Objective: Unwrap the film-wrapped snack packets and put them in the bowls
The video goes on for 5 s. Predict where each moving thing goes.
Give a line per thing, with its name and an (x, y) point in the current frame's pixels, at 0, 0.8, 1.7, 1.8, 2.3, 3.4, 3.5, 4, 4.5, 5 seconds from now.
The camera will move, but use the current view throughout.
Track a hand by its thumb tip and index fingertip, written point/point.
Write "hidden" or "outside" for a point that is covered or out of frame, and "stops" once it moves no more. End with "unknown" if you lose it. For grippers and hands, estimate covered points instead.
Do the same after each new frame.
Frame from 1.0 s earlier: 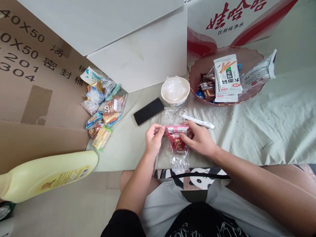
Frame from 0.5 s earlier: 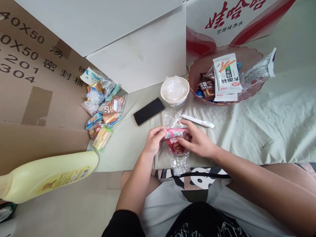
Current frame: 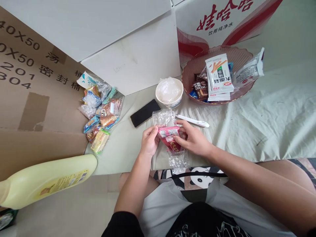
red and pink snack packets: (171, 139) (158, 137) (162, 139) (163, 139) (165, 141) (167, 144) (168, 144) (191, 101) (218, 77) (218, 77)
clear plastic film: (172, 142) (154, 135) (155, 134) (155, 133) (158, 135) (156, 134) (156, 135) (161, 138) (163, 138) (163, 135)
left hand: (158, 126)/(162, 127) (135, 124)/(141, 126) (134, 120)/(143, 123) (136, 120)/(146, 122) (142, 122)/(149, 126) (143, 121)/(147, 125) (141, 121)/(144, 125) (138, 119)/(140, 125) (142, 120)/(144, 125) (142, 124)/(153, 122)
right hand: (174, 137)/(173, 127) (172, 145)/(169, 140) (177, 134)/(176, 137) (173, 143)/(167, 140) (170, 144)/(169, 142) (177, 139)/(177, 141) (177, 139)/(177, 141) (212, 102)/(211, 106) (208, 109)/(205, 103) (175, 136)/(182, 138)

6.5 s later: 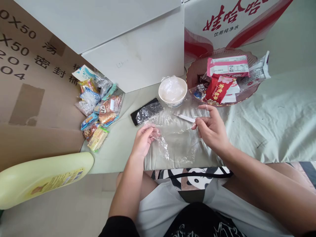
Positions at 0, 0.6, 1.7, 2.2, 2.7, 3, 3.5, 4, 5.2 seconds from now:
left hand: (154, 126)/(154, 126) (152, 125)/(143, 120) (160, 130)/(158, 126) (153, 125)/(148, 122) (141, 123)/(138, 126) (160, 133)/(147, 116) (141, 127)/(139, 126) (138, 123)/(134, 120) (141, 125)/(140, 127)
right hand: (195, 119)/(197, 110) (195, 120)/(196, 113) (191, 123)/(193, 113) (197, 116)/(204, 117) (195, 116)/(204, 113) (192, 121)/(197, 116) (197, 114)/(204, 116) (196, 120)/(190, 121) (202, 114)/(199, 115)

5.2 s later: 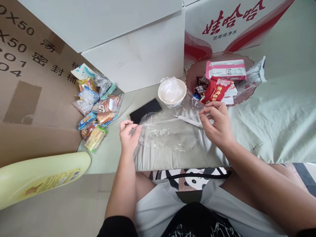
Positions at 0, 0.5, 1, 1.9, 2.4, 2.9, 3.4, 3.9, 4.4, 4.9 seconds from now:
clear plastic film: (168, 129) (165, 137) (166, 138) (166, 140) (166, 141) (170, 154) (172, 162) (167, 133) (167, 133) (170, 138)
left hand: (140, 126)/(139, 127) (133, 129)/(131, 133) (137, 126)/(135, 132) (142, 125)/(140, 131) (143, 125)/(141, 131) (164, 133)/(160, 140) (158, 132)/(155, 136) (154, 137)/(157, 116) (158, 134)/(155, 127) (158, 133)/(160, 133)
right hand: (201, 116)/(198, 116) (198, 124)/(197, 126) (197, 125)/(195, 126) (192, 128)/(190, 130) (192, 128)/(190, 130) (181, 144)/(173, 132) (174, 160)/(180, 162) (176, 137)/(175, 140) (182, 134)/(173, 129) (181, 135)/(178, 136)

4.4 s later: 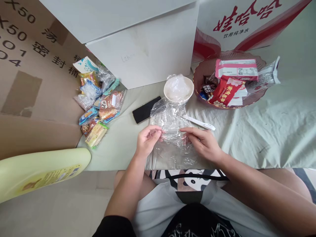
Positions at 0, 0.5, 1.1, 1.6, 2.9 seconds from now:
clear plastic film: (172, 132) (174, 137) (174, 143) (172, 139) (172, 136)
left hand: (163, 132)/(160, 125) (162, 132)/(164, 131) (159, 131)/(157, 136) (165, 132)/(162, 129) (155, 130)/(151, 124)
right hand: (188, 134)/(178, 128) (186, 134)/(183, 135) (185, 143)/(183, 132) (181, 141)/(184, 139) (183, 139)/(183, 130)

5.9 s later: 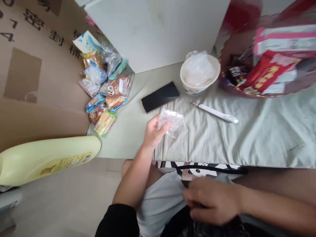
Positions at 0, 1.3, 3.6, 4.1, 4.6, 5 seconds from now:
clear plastic film: (171, 122) hidden (197, 69) stops
brown snack packet: (118, 88) (118, 88) (190, 106) (176, 106) (185, 125) (186, 127)
clear plastic film: (118, 88) hidden (190, 105) (177, 106) (185, 125) (186, 127)
white utility knife: (217, 113) (217, 113) (211, 119) (215, 110) (219, 117) (219, 117)
left hand: (168, 123)/(168, 121) (204, 85)/(198, 83) (189, 117)/(181, 102) (173, 107)/(168, 102) (187, 130)/(187, 117) (183, 124)/(181, 118)

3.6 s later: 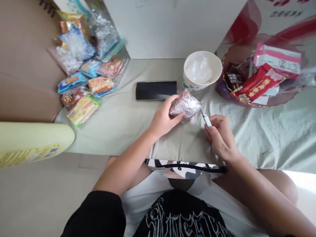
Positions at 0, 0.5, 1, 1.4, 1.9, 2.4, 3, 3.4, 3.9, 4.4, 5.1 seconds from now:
brown snack packet: (185, 105) (171, 104) (179, 124) (180, 126) (185, 123) (185, 122) (193, 108) (191, 109) (196, 123) (204, 129) (258, 59)
clear plastic film: (187, 105) (174, 103) (181, 123) (181, 125) (187, 122) (189, 123) (189, 105) (203, 109) (188, 123) (151, 121) (144, 117)
white utility knife: (207, 121) (211, 112) (216, 120) stops
left hand: (185, 116)/(179, 100) (172, 102)/(166, 97) (181, 130)/(184, 115) (179, 122)/(178, 116) (191, 132)/(192, 131) (161, 104)/(160, 104) (172, 111)/(174, 113) (183, 113)/(177, 118) (170, 119)/(173, 135) (103, 92)/(120, 76) (96, 91)/(128, 99)
right hand: (208, 127)/(203, 124) (212, 118)/(210, 115) (197, 131)/(190, 128) (192, 129)/(189, 118) (195, 130)/(193, 124) (215, 124)/(214, 132) (212, 119)/(210, 120) (200, 139)/(197, 142) (216, 125)/(201, 113) (221, 132)/(189, 127) outside

